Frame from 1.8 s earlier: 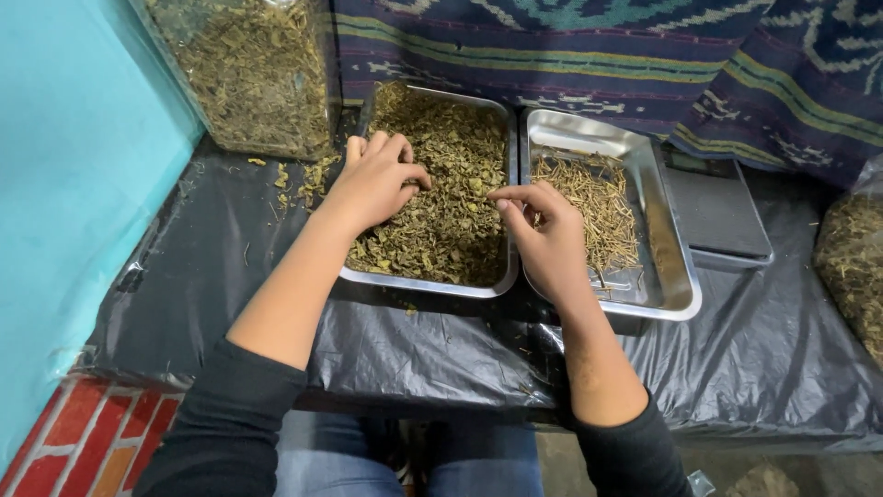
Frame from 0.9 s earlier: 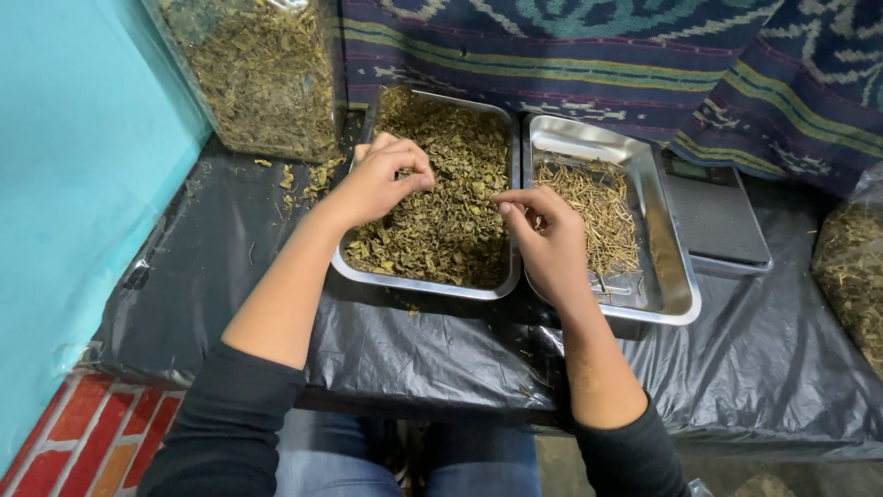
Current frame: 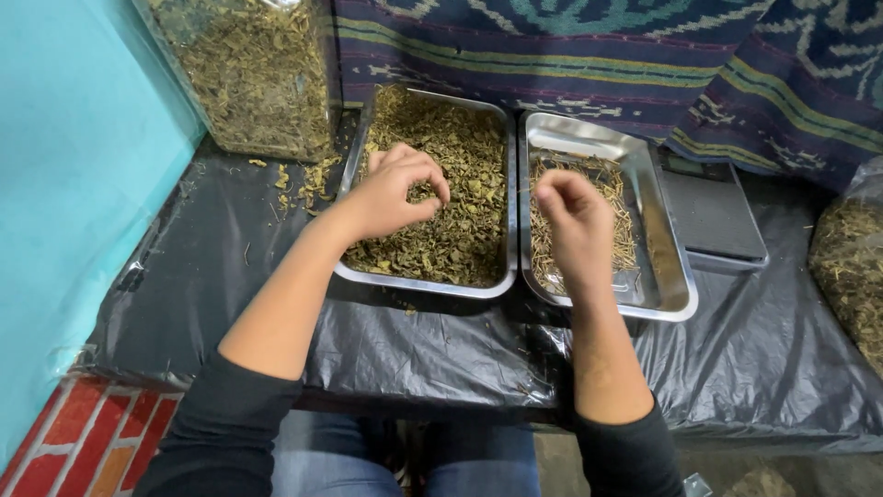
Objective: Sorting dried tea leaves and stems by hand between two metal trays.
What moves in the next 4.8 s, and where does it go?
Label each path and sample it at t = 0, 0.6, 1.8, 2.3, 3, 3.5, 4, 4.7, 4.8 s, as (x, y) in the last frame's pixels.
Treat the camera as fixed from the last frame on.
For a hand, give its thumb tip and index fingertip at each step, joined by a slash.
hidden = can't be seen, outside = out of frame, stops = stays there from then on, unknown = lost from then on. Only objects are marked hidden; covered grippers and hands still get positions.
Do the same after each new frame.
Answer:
thin dried tea stem: hidden hidden hidden hidden hidden (443, 226) (473, 221) hidden hidden
left hand: (443, 203)/(444, 201) (408, 190)/(415, 184) (409, 181)/(411, 178) (406, 212)/(413, 208) (425, 226)/(430, 227) (441, 229)/(433, 234) (470, 223)/(460, 217) (434, 220)/(465, 225) (418, 212)/(436, 234)
right hand: (537, 187)/(532, 184) (608, 199)/(629, 158) (565, 196)/(568, 183) (561, 196)/(562, 183) (559, 196)/(557, 185) (556, 196)/(554, 185) (473, 228)/(473, 223) (549, 205)/(583, 170) (541, 209)/(577, 167)

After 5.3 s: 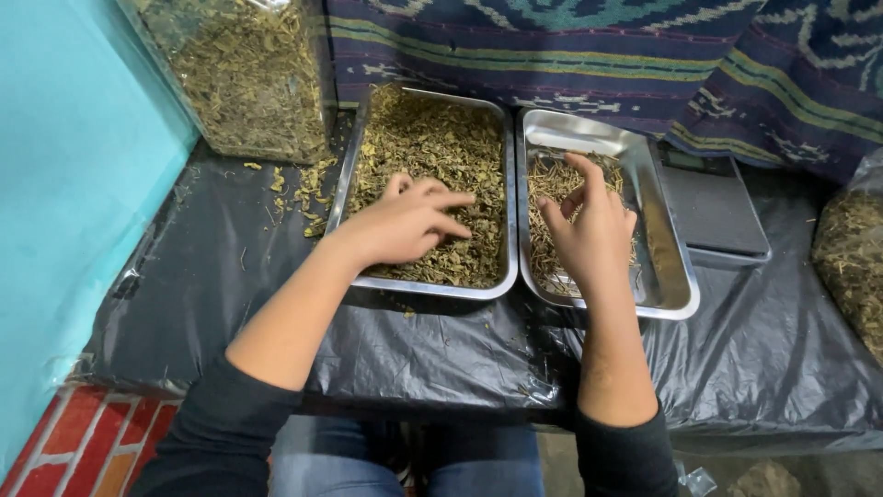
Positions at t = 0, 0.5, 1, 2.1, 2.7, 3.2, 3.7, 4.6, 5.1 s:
left hand: (432, 237)/(462, 240) (424, 217)/(425, 217) (459, 197)/(444, 207) (451, 251)/(454, 233) (444, 225)/(457, 222) (435, 192)/(434, 192) (444, 173)/(440, 175) (444, 229)/(467, 218) (441, 169)/(454, 169)
right hand: (544, 206)/(570, 161) (537, 204)/(566, 159) (520, 205)/(527, 179) (572, 210)/(589, 178) (554, 207)/(562, 190) (549, 208)/(554, 191) (547, 204)/(550, 190) stops

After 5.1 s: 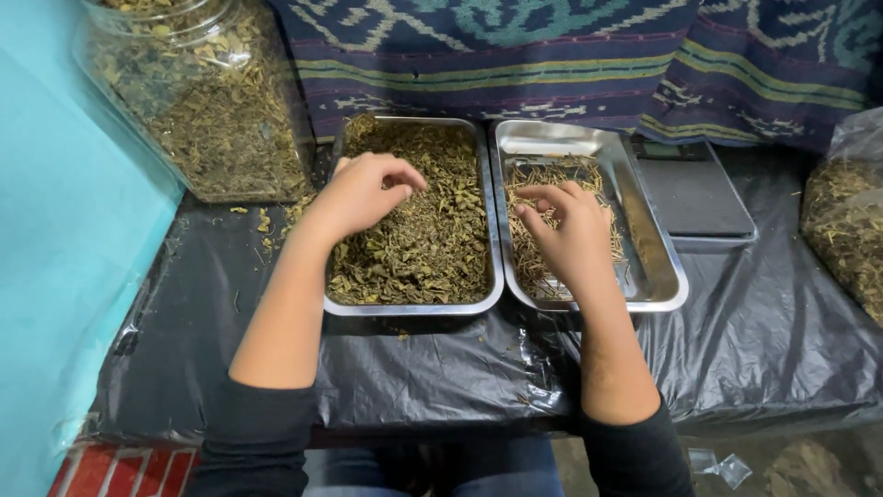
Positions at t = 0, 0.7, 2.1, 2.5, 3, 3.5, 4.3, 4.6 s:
left hand: (413, 191)/(426, 189) (432, 231)/(424, 234) (455, 225)/(456, 220) (461, 226)/(467, 222) (430, 213)/(445, 214) (428, 216)/(448, 219) (425, 214)/(448, 214) (425, 208)/(444, 207)
right hand: (521, 212)/(518, 196) (516, 213)/(513, 199) (500, 221)/(495, 206) (469, 230)/(466, 226) (462, 262)/(459, 248) (458, 248)/(464, 242) (456, 265)/(462, 257) (457, 246)/(464, 240)

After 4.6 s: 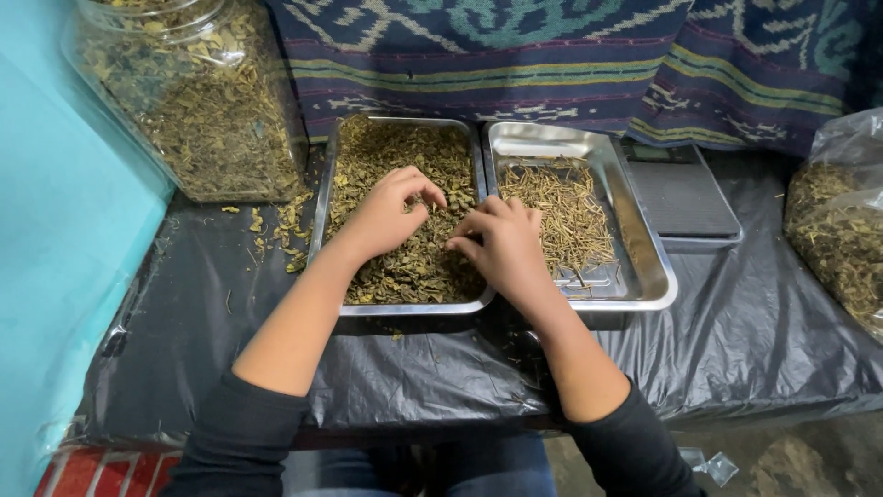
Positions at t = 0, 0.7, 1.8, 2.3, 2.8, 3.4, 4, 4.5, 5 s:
left hand: (421, 209)/(439, 208) (407, 270)/(396, 269) (414, 246)/(404, 251) (433, 276)/(442, 229) (449, 253)/(463, 220) (437, 226)/(438, 229) (412, 211)/(420, 213) (450, 233)/(463, 229) (455, 227)/(448, 228)
right hand: (452, 247)/(460, 240) (514, 206)/(513, 206) (498, 210)/(495, 202) (459, 259)/(453, 251) (513, 196)/(503, 187) stops

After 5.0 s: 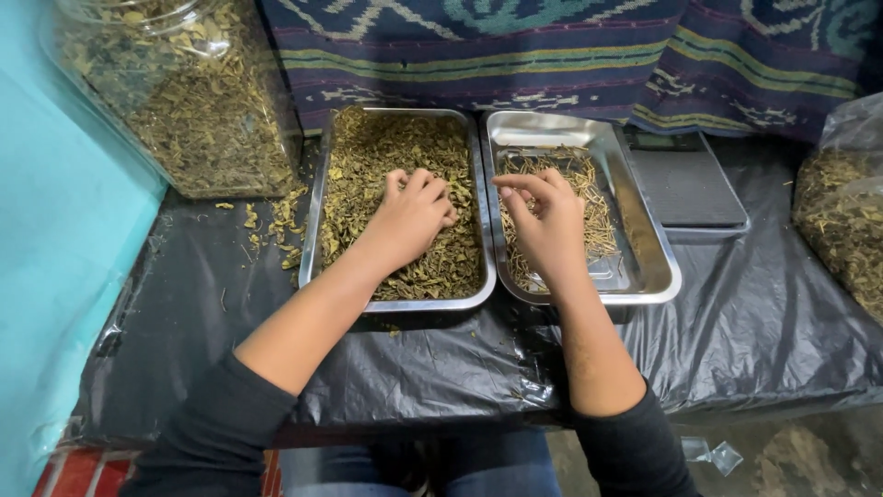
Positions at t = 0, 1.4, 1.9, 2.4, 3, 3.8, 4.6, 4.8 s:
thin dried tea stem: hidden hidden (436, 211) (480, 210) hidden hidden hidden hidden
left hand: (451, 221)/(443, 222) (425, 226)/(416, 229) (431, 215)/(430, 216) (459, 218)/(455, 219) (407, 206)/(422, 194) (428, 242)/(431, 260) (432, 231)/(439, 228) (440, 221)/(434, 220)
right hand: (504, 193)/(495, 180) (553, 188)/(558, 175) (504, 206)/(499, 196) (474, 211)/(478, 209) (531, 197)/(538, 163) (528, 193)/(534, 168) (524, 194)/(528, 170) (524, 194)/(528, 172)

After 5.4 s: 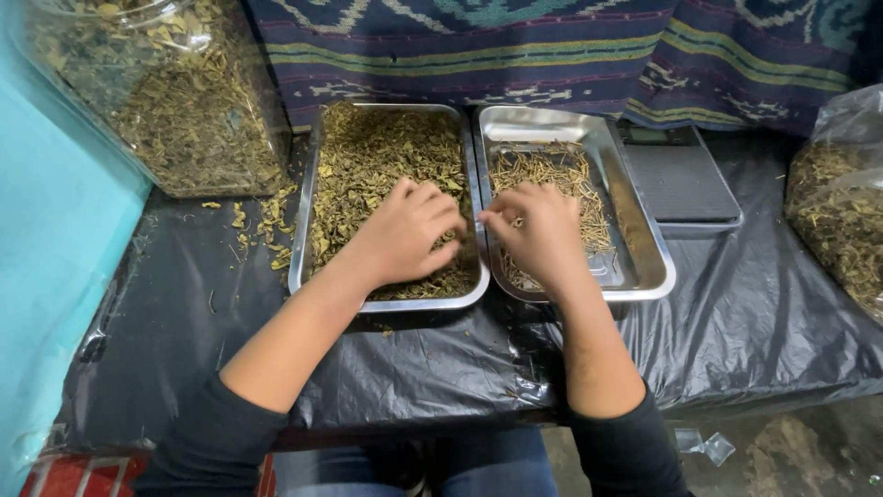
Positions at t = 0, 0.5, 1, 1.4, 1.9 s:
left hand: (463, 244)/(456, 234) (439, 221)/(440, 219) (382, 174)/(410, 176) (405, 237)/(406, 234) (413, 208)/(415, 214)
right hand: (485, 217)/(490, 222) (519, 193)/(532, 184) (520, 193)/(525, 182) (518, 200)/(520, 187) (512, 198)/(513, 186)

